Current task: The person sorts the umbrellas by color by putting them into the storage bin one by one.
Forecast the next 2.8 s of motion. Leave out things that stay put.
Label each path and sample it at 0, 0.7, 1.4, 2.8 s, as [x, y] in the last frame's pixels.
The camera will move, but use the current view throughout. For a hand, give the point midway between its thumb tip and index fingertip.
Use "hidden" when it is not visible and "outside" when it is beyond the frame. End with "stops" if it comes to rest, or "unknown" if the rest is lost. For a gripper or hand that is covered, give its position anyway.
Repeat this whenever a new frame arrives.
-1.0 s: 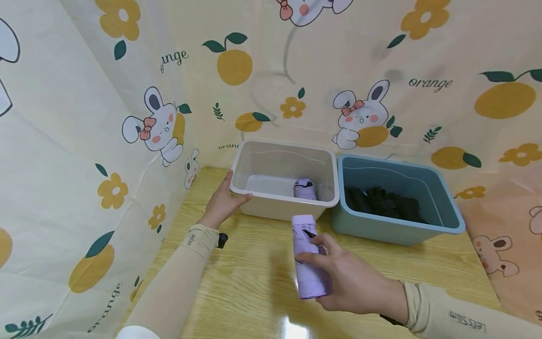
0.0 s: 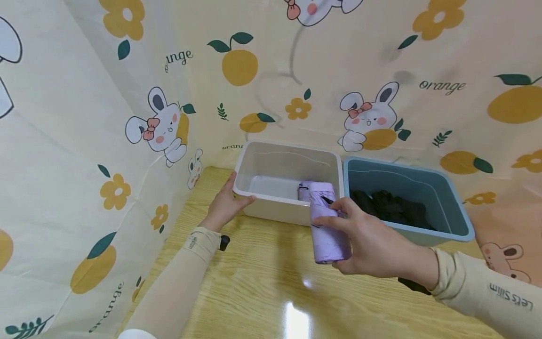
folded purple umbrella: [329, 223] [311, 169] [295, 176] [287, 187]
right hand: [327, 242] [312, 180] [297, 182] [294, 197]

